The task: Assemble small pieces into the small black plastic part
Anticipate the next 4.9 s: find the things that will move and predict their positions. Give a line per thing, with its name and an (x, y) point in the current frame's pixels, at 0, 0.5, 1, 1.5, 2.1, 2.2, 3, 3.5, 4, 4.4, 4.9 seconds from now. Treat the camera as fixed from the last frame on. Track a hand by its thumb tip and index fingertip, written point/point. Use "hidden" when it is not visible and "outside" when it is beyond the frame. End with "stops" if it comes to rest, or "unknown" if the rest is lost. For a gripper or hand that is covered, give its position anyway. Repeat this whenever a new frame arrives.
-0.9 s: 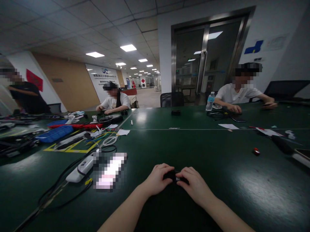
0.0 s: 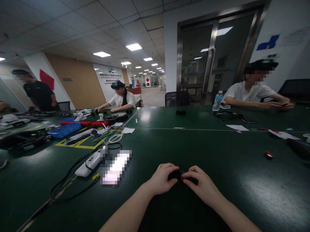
right hand: (185, 181)/(181, 178) (186, 184)/(182, 171) (187, 183)/(182, 172) (185, 181)/(182, 172) (186, 183)/(181, 175) (187, 183)/(182, 175) (187, 183)/(182, 171) (187, 182)/(183, 171) (186, 182)/(182, 172) (187, 182)/(182, 172) (186, 182)/(181, 175)

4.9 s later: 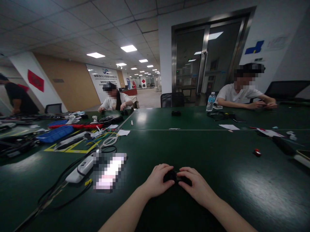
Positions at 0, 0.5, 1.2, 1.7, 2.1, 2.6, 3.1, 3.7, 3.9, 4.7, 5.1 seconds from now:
tiny grey insert piece: hidden hidden hidden hidden (179, 175) (182, 170) (185, 165) (192, 160) (194, 159) (200, 156) (202, 157)
right hand: (181, 183)/(176, 176) (180, 183)/(177, 177) (180, 183)/(177, 178) (181, 182)/(177, 177) (182, 180)/(178, 174) (185, 175)/(182, 166) (188, 171)/(186, 163) (193, 163)/(192, 158) (195, 162)/(194, 157) (202, 157)/(199, 154) (205, 156)/(202, 154)

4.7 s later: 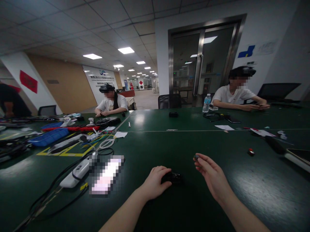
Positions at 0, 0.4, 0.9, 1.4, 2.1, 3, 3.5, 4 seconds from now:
tiny grey insert piece: (196, 157) (199, 157) (198, 157) (194, 157) (176, 176) (176, 178) stops
right hand: (199, 158)/(195, 155) (201, 157)/(199, 154) (200, 156)/(199, 154) (197, 158)/(195, 155) (179, 180)/(175, 174) (178, 186)/(172, 180) (179, 187)/(174, 170) (180, 185)/(175, 170)

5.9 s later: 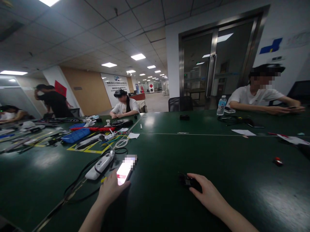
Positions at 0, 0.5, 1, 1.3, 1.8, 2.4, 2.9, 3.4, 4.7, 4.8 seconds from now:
smartphone with lit screen: (125, 170) (119, 164) (109, 155) (103, 154) (103, 154) (107, 153) (122, 170) (123, 173) stops
right hand: (193, 189)/(188, 175) (193, 189)/(189, 175) (193, 189)/(189, 175) (193, 189)/(189, 175) (193, 188)/(189, 175) (193, 189)/(189, 175) (193, 189)/(189, 175) (193, 189)/(189, 175) (188, 187)/(185, 180) (189, 188)/(185, 182)

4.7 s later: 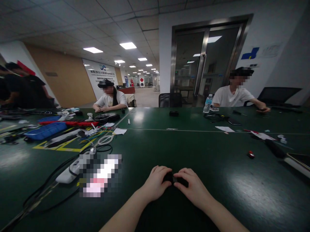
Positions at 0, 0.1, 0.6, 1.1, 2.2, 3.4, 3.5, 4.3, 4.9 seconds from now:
tiny grey insert piece: hidden hidden hidden hidden hidden hidden hidden (178, 172) (187, 164)
right hand: (176, 183)/(172, 177) (176, 184)/(172, 179) (176, 186)/(172, 179) (176, 185)/(172, 178) (177, 185)/(172, 179) (177, 184)/(172, 178) (177, 185)/(172, 178) (181, 177)/(178, 169) (188, 167)/(186, 161)

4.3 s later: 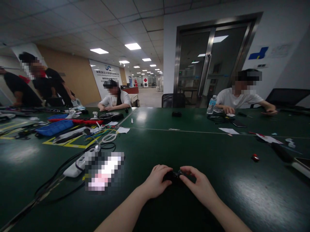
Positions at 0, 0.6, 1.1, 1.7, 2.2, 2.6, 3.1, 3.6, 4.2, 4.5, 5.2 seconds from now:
tiny grey insert piece: (179, 172) (188, 164) (194, 161) (195, 161) (192, 161) (190, 162) (192, 161) (192, 159) (191, 162) (191, 161) hidden
right hand: (181, 176)/(179, 169) (189, 167)/(187, 161) (197, 161)/(194, 159) (198, 161)/(196, 157) (196, 162)/(194, 157) (192, 164)/(190, 159) (194, 162)/(192, 159) (195, 161)/(195, 155) (193, 164)/(192, 158) (193, 163)/(191, 159) (177, 184)/(172, 179)

